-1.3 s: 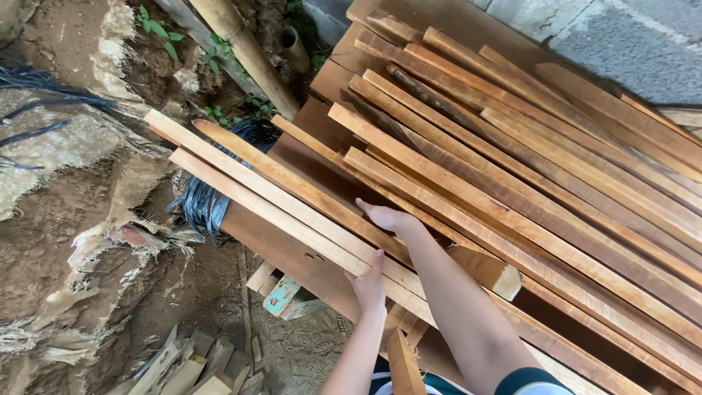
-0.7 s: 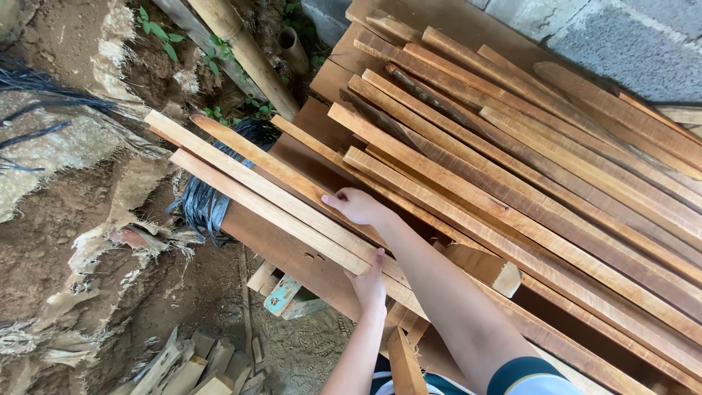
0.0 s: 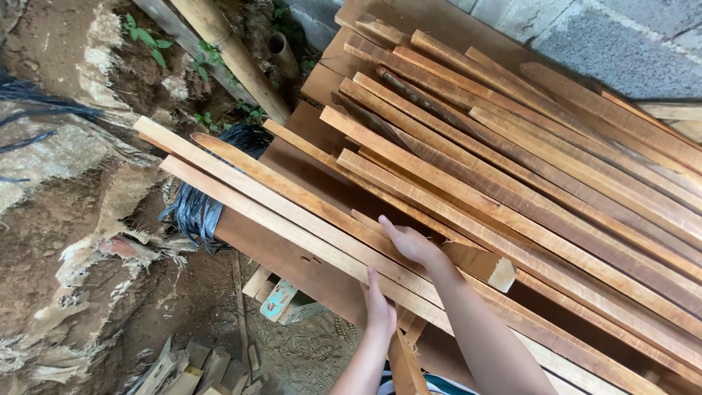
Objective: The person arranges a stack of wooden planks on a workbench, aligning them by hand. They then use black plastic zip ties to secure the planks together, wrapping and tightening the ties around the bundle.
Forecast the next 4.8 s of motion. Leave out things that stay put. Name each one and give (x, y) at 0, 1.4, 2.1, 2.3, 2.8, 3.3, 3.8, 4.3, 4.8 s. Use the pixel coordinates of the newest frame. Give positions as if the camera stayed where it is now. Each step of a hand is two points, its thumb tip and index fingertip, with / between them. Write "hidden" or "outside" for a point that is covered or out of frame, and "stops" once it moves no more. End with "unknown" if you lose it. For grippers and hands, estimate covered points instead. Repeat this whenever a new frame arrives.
bundle of long wooden planks: (412, 285) (460, 306) (483, 311) (492, 318) (559, 370) (564, 363) (626, 393) outside outside
left hand: (370, 270)/(379, 267) (375, 264)/(379, 261) (382, 255)/(363, 258) (428, 300)/(388, 269) outside/(649, 375) outside/(638, 367) outside outside outside
right hand: (384, 220)/(389, 229) (590, 390)/(551, 370) (597, 381)/(553, 354) outside outside outside outside outside outside

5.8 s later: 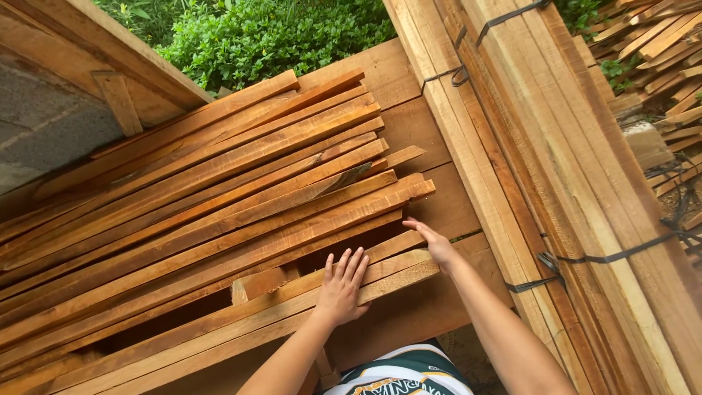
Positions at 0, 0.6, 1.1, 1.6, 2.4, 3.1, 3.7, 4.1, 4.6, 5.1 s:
bundle of long wooden planks: (247, 324) (237, 326) (228, 326) (186, 349) (200, 338) (191, 355) (195, 353) (126, 380) (124, 382) (136, 376)
left hand: (367, 306)/(367, 256) (367, 305)/(362, 250) (366, 312)/(359, 252) (236, 360)/(234, 330) (145, 389)/(137, 342) outside/(137, 382) (125, 391)/(165, 369) outside outside outside
right hand: (419, 230)/(403, 224) (418, 229)/(415, 234) (430, 219)/(430, 215) (202, 363)/(203, 355) (174, 393)/(160, 338) (127, 368)/(169, 330) (121, 374)/(142, 336) outside outside/(38, 391) outside/(43, 394)

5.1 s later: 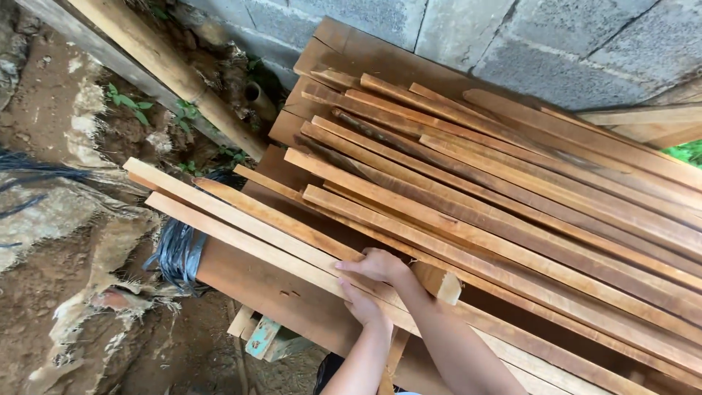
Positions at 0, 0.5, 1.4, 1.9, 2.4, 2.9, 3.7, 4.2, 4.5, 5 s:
bundle of long wooden planks: (391, 298) (384, 285) (417, 290) stops
black plastic tie strap: hidden hidden hidden (159, 252) (327, 190) (297, 222) (306, 314) (315, 338) (349, 298) (342, 254)
left hand: (339, 283)/(354, 287) (340, 286)/(354, 290) (191, 252)/(198, 245) (203, 256)/(207, 251) (199, 261)/(201, 256) (316, 277)/(331, 268) (323, 296)/(329, 308) (329, 309)/(348, 319) (361, 293)/(370, 300) (351, 270)/(364, 270)
right hand: (339, 268)/(366, 267) (332, 265)/(346, 237) (200, 239)/(209, 239) (170, 269)/(172, 267) (380, 218)/(379, 215) (365, 243)/(357, 241) (348, 234)/(367, 245) (379, 255)/(375, 252) (358, 292)/(348, 294) (360, 259)/(358, 256)

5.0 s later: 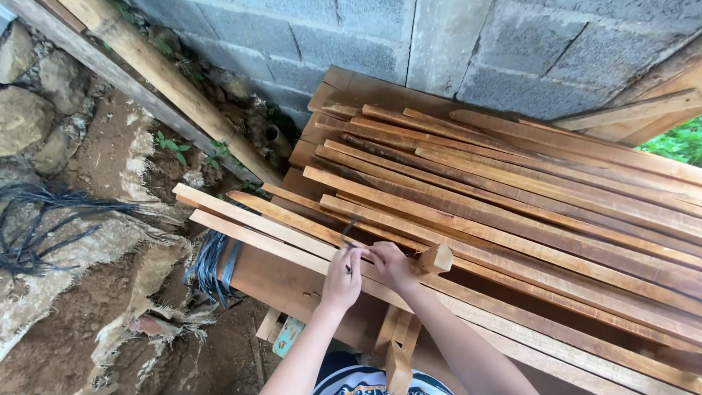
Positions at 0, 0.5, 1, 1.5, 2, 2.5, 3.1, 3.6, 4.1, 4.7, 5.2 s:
black plastic tie strap: (351, 246) (366, 259) (372, 254) (371, 260) (369, 258) (369, 262) (367, 264) (376, 264) stops
left hand: (359, 252)/(370, 255) (376, 213)/(373, 225) (347, 272)/(347, 264) (372, 259)/(369, 245) (367, 255)/(365, 254) (376, 260)/(372, 258) (368, 252)/(369, 253) (370, 283)/(369, 297) (361, 251)/(358, 266) (374, 265)/(371, 281) (376, 267)/(372, 288)
right hand: (367, 254)/(366, 252) (361, 257)/(364, 261) (377, 243)/(373, 258) (375, 249)/(375, 258) (377, 248)/(371, 248) (378, 250)/(377, 248) (376, 258)/(372, 249) (384, 236)/(381, 245) (388, 236)/(379, 246) (377, 233)/(372, 243) (377, 232)/(373, 242)

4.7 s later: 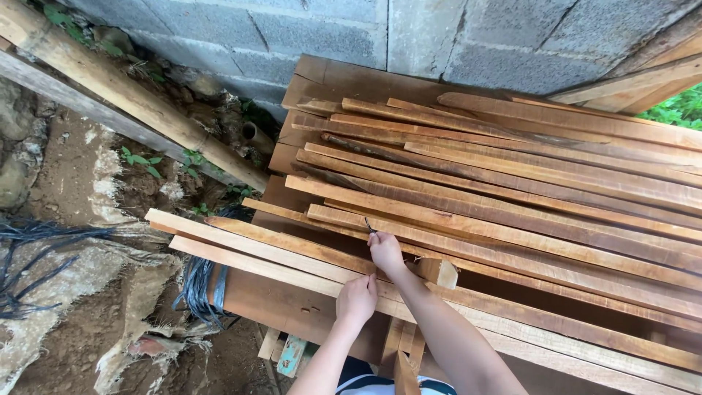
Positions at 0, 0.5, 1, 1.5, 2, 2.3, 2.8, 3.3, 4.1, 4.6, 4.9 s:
black plastic tie strap: (374, 273) (375, 273) (377, 269) (382, 260) (379, 260) (378, 269) (375, 275) (372, 281) (376, 277) (376, 259) (378, 257)
left hand: (373, 277)/(371, 294) (376, 277)/(374, 299) (377, 273)/(374, 296) (378, 272)/(374, 294) (379, 262)/(381, 269) (373, 278)/(374, 296) (371, 281)/(377, 302) (355, 328)/(357, 351) (374, 210)/(372, 204) (367, 265)/(368, 263) (372, 256)/(371, 255)
right hand: (373, 236)/(369, 247) (373, 236)/(369, 246) (377, 235)/(373, 240) (381, 251)/(384, 261) (379, 253)/(382, 263) (383, 249)/(381, 256) (373, 243)/(366, 250) (370, 242)/(367, 252) (375, 254)/(373, 264) (378, 247)/(374, 258) (378, 254)/(383, 247)

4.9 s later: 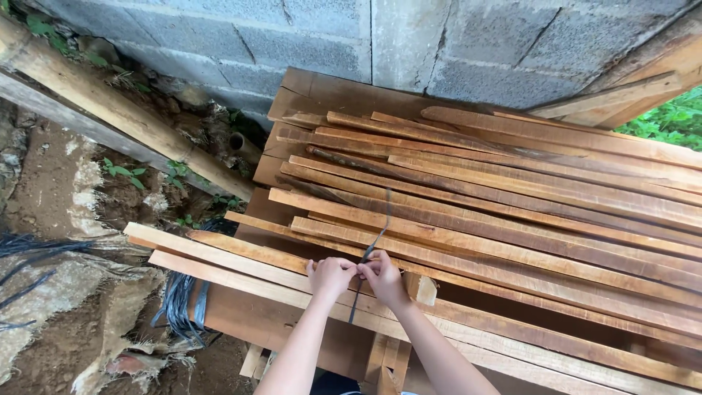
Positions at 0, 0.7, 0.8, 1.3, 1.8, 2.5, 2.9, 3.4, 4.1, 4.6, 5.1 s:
bundle of long wooden planks: (439, 327) (439, 327) (439, 327) (439, 327) (439, 327) (439, 327) (439, 327) (439, 327) (445, 323) (449, 316) (436, 291)
left hand: (355, 270)/(354, 269) (352, 273)/(352, 273) (353, 275)/(353, 273) (340, 261)/(342, 262) (344, 256)/(343, 257) (350, 239)/(346, 241) (356, 259)/(349, 256) (359, 276)/(356, 277) (332, 305)/(329, 317) (343, 298)/(343, 316) (241, 314)/(243, 312)
right hand: (360, 268)/(366, 261) (364, 280)/(361, 268) (363, 277)/(358, 273) (371, 304)/(366, 293) (359, 295)/(364, 285) (362, 306)/(366, 308) (357, 258)/(355, 259) (357, 245)/(355, 250) (337, 283)/(371, 288) (341, 280)/(362, 267) (249, 327)/(251, 316)

